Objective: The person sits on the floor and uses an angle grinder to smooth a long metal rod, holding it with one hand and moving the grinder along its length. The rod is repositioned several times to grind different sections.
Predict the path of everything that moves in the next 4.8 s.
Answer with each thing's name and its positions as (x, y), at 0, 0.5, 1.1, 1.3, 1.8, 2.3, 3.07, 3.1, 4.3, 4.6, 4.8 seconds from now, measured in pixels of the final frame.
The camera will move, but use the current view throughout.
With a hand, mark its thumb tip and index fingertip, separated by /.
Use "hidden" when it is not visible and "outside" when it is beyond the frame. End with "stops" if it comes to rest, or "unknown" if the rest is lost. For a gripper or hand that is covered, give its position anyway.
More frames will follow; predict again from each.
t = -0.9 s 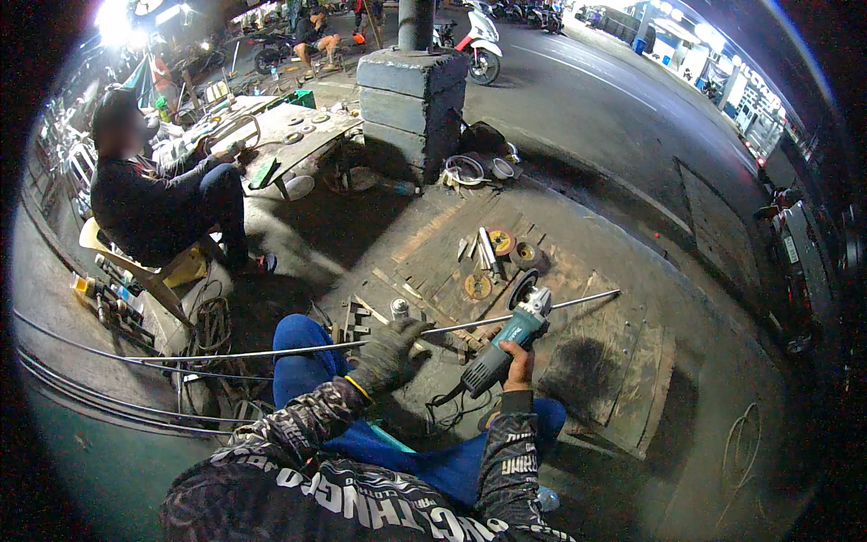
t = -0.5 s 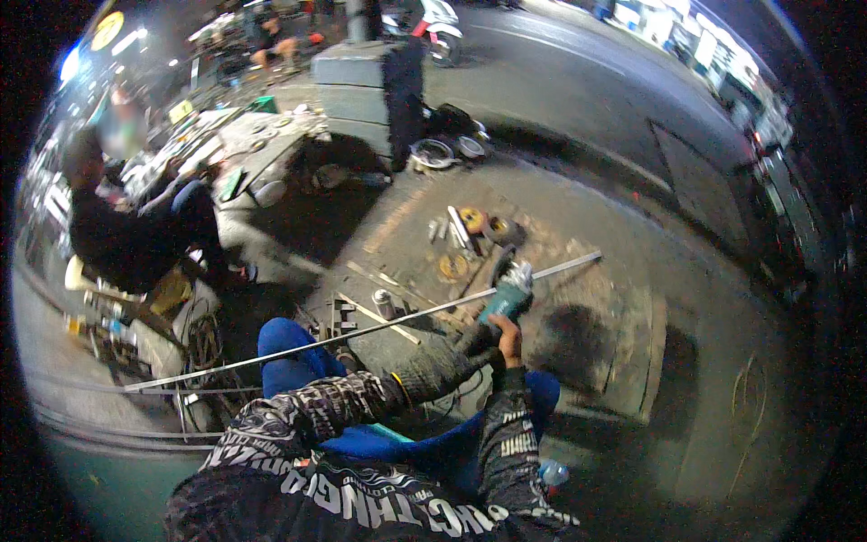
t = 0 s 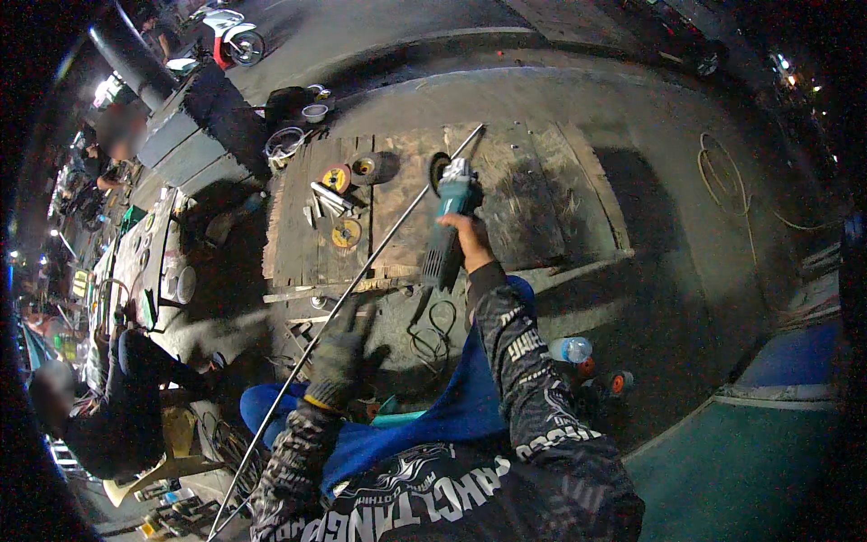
teal angle grinder: (450, 220) (489, 203) (501, 186) (497, 191) (524, 194) (524, 203) (498, 242) stops
long metal rod: (339, 305) (349, 309) (353, 304) (349, 314) (347, 348) (351, 350) (346, 361) (348, 362) (347, 363) (348, 365) (350, 356)
left hand: (379, 351)/(369, 305) (290, 402)/(282, 394) (296, 394)/(289, 392) (299, 393)/(292, 390) (323, 392)/(315, 388) (325, 390)/(320, 383) (355, 363)/(340, 361) (355, 363)/(341, 361) (351, 366)/(335, 354) (353, 362)/(338, 361) (359, 365)/(344, 352)
right hand: (444, 219)/(443, 219) (479, 201)/(496, 203) (490, 197)/(517, 189) (492, 198)/(523, 190) (516, 197)/(551, 184) (521, 193)/(558, 186) (502, 223)/(532, 191) (494, 233)/(518, 201) outside outside outside

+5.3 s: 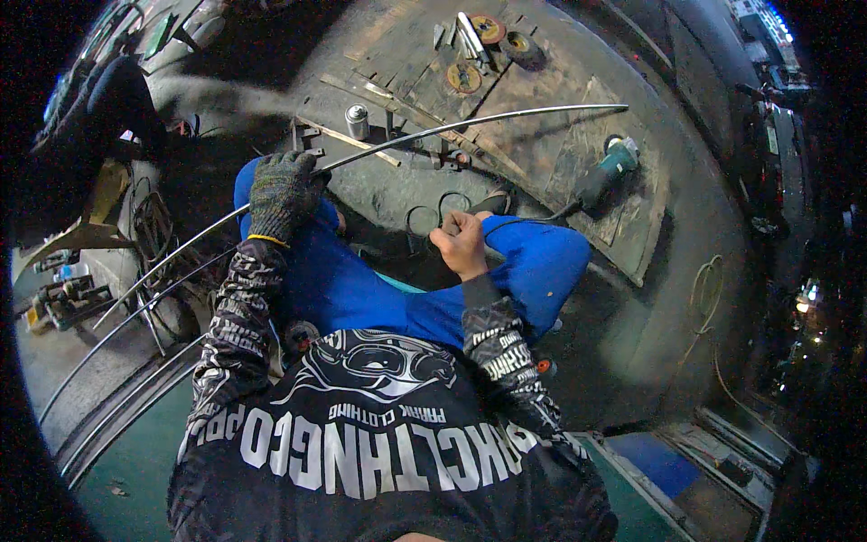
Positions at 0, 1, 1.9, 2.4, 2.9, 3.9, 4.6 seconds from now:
left hand: (321, 179)/(310, 160) (423, 234)/(417, 215) (435, 228)/(425, 217) (437, 229)/(431, 215) (438, 234)/(430, 224) (432, 217)/(427, 208) (423, 207)/(419, 197)
right hand: (437, 231)/(457, 238) (406, 212)/(409, 183) (410, 223)/(423, 198) (419, 240)/(429, 212) (419, 242)/(430, 211) (419, 231)/(426, 203) (412, 227)/(422, 200)

